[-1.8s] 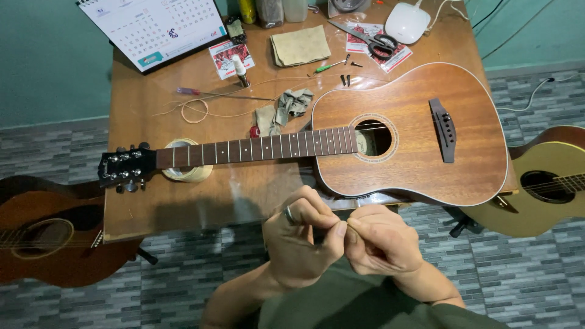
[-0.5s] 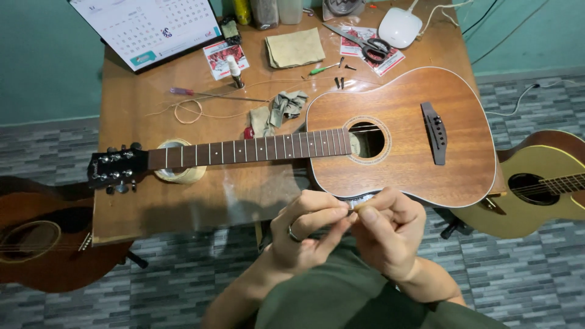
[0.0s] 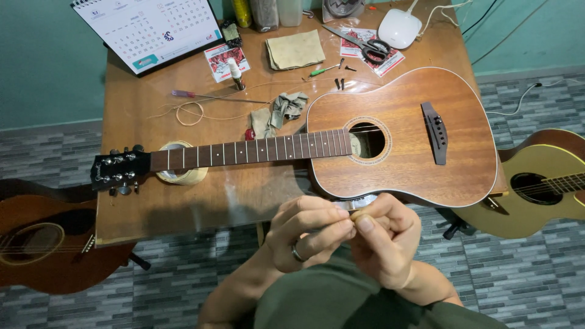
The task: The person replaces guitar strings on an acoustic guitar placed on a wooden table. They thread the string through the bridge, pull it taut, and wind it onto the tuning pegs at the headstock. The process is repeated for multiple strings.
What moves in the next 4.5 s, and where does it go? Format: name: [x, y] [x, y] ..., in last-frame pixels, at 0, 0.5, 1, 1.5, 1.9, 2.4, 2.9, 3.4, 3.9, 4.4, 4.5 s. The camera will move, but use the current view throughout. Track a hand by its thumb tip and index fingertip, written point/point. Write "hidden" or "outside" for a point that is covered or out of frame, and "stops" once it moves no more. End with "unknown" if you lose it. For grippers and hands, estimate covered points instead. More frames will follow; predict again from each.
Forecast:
thin metal guitar string: [353, 215] [357, 234] [359, 233] [351, 230] [354, 226] [358, 225] [365, 221] [359, 209] [347, 214] [343, 203] [344, 202]
left hand: [349, 228]/[349, 222] [348, 241]/[353, 236] [354, 235]/[348, 225] [350, 234]/[339, 236] [344, 230]/[333, 233] [344, 224]/[331, 228] [352, 232]/[344, 225] [351, 208]/[353, 208] [336, 223]/[341, 218] [341, 204]/[343, 204] [341, 205]/[344, 205]
right hand: [364, 218]/[360, 224] [366, 238]/[367, 236] [377, 235]/[375, 235] [364, 238]/[363, 232] [363, 227]/[365, 219] [367, 226]/[367, 219] [377, 221]/[376, 215] [369, 213]/[366, 208] [350, 215]/[349, 215] [350, 199]/[343, 198] [351, 199]/[344, 199]

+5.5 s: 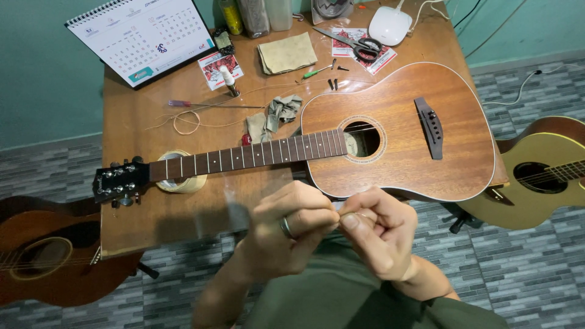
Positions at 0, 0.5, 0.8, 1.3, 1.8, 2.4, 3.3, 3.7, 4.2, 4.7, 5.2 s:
thin metal guitar string: [339, 218] [330, 200] [307, 201] [212, 223] [313, 219] [265, 88] [285, 82] [275, 78] [267, 69] [268, 74] [265, 66]
left hand: [333, 223]/[337, 219] [326, 203]/[322, 201] [225, 188]/[216, 177] [46, 244]/[67, 226] [295, 235]/[298, 223] [128, 104]/[130, 109] [188, 111]/[185, 112] [181, 111]/[179, 106] [145, 50]/[146, 52] [125, 70]/[134, 64] [142, 100]/[148, 91]
right hand: [347, 217]/[343, 217] [346, 202]/[334, 193] [333, 208]/[319, 203] [360, 207]/[358, 208] [327, 232]/[322, 227] [404, 74]/[407, 79] [392, 51]/[408, 43] [381, 40]/[398, 45] [398, 24]/[392, 28] [398, 29]/[396, 27] [416, 2]/[410, 4]

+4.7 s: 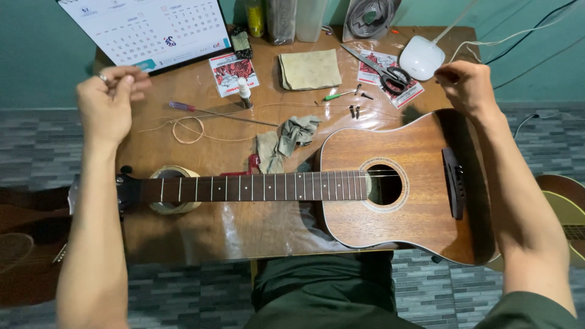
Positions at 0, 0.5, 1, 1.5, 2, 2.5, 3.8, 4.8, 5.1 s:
thin metal guitar string: [292, 103] [297, 104] [299, 104] [298, 105] [311, 111] [311, 111] [311, 111] hidden hidden
left hand: [127, 79]/[140, 73] [145, 118]/[153, 107] [183, 94]/[182, 98] [181, 102]/[192, 73] [228, 173]/[227, 163] [318, 193]/[319, 188] [324, 194]/[326, 190] [268, 194]/[265, 188] [81, 216]/[84, 212]
right hand: [436, 76]/[435, 74] [470, 59]/[463, 60] [435, 96]/[430, 94] [437, 84]/[426, 88] [464, 179]/[466, 176] [448, 136]/[451, 134] [449, 181]/[454, 174] [413, 170]/[423, 168] [370, 179]/[380, 172]

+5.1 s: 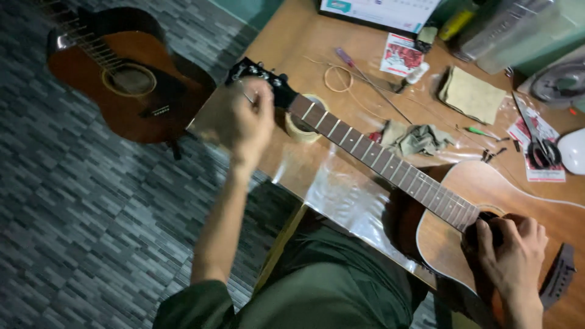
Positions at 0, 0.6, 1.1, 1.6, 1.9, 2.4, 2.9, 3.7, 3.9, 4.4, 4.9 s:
left hand: [266, 87]/[268, 86] [284, 74]/[267, 68] [283, 74]/[276, 73] [281, 68]/[279, 64] [286, 77]/[271, 71] [286, 74]/[279, 66] [286, 71]/[282, 71] [282, 75]/[266, 73] [285, 72]/[277, 75] [272, 69]/[268, 73] [275, 69]/[264, 68]
right hand: [482, 225]/[494, 226] [479, 213]/[485, 221] [480, 214]/[484, 223] [480, 214]/[485, 224] [480, 213]/[485, 224] [481, 212]/[487, 220] [481, 212]/[486, 219] [483, 211]/[487, 218] [495, 214]/[498, 228] stops

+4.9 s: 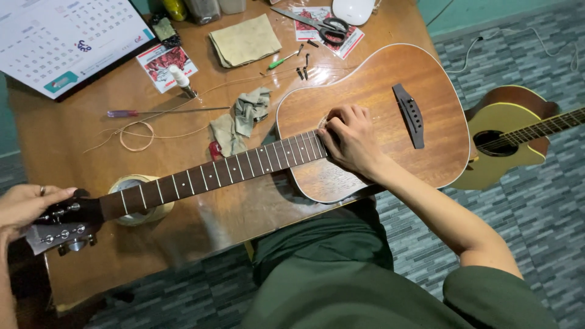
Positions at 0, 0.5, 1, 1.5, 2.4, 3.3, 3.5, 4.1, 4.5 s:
thin metal guitar string: [247, 152] [247, 152] [247, 152] [247, 152] [243, 148] [238, 155] [177, 159] [113, 179] [99, 180]
black bridge pin: [409, 101] [409, 101] [410, 97] [429, 92] [433, 86] [267, 67] [316, 61] stops
left hand: [77, 189]/[65, 201] [82, 194]/[74, 206] [74, 194]/[68, 204] [76, 198]/[46, 207] [65, 201]/[76, 197] [35, 227]/[39, 218] [53, 226]/[55, 216] [63, 221]/[63, 215] [63, 221]/[61, 217]
right hand: [319, 130]/[330, 128] [331, 132]/[328, 127] [406, 93]/[405, 93] [416, 91]/[412, 95] [414, 89]/[418, 96] [238, 81]/[241, 82] [144, 182]/[148, 180] [96, 198]/[99, 195] [69, 201]/[75, 195]

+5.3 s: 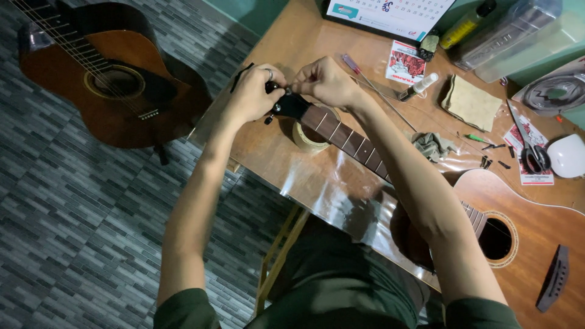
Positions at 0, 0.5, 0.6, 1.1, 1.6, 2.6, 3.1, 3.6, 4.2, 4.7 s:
thin metal guitar string: [292, 88] [294, 78] [297, 76] [346, 82] [425, 177] [420, 265] [436, 252] [436, 251] [464, 263] [449, 268]
left hand: [282, 91]/[284, 87] [286, 86]/[288, 86] [284, 84]/[289, 82] [305, 93]/[310, 77] [475, 219]/[475, 205] [506, 312]/[504, 310] [508, 300]/[516, 298] [518, 301]/[526, 306] [563, 328]/[562, 327] [550, 311]/[549, 324]
right hand: [295, 90]/[291, 92] [294, 72]/[294, 79] [301, 72]/[301, 78] [350, 78]/[353, 89] [481, 188]/[464, 190] [509, 318]/[512, 315] [552, 312]/[547, 319] [549, 312]/[545, 314] outside/[555, 321] outside

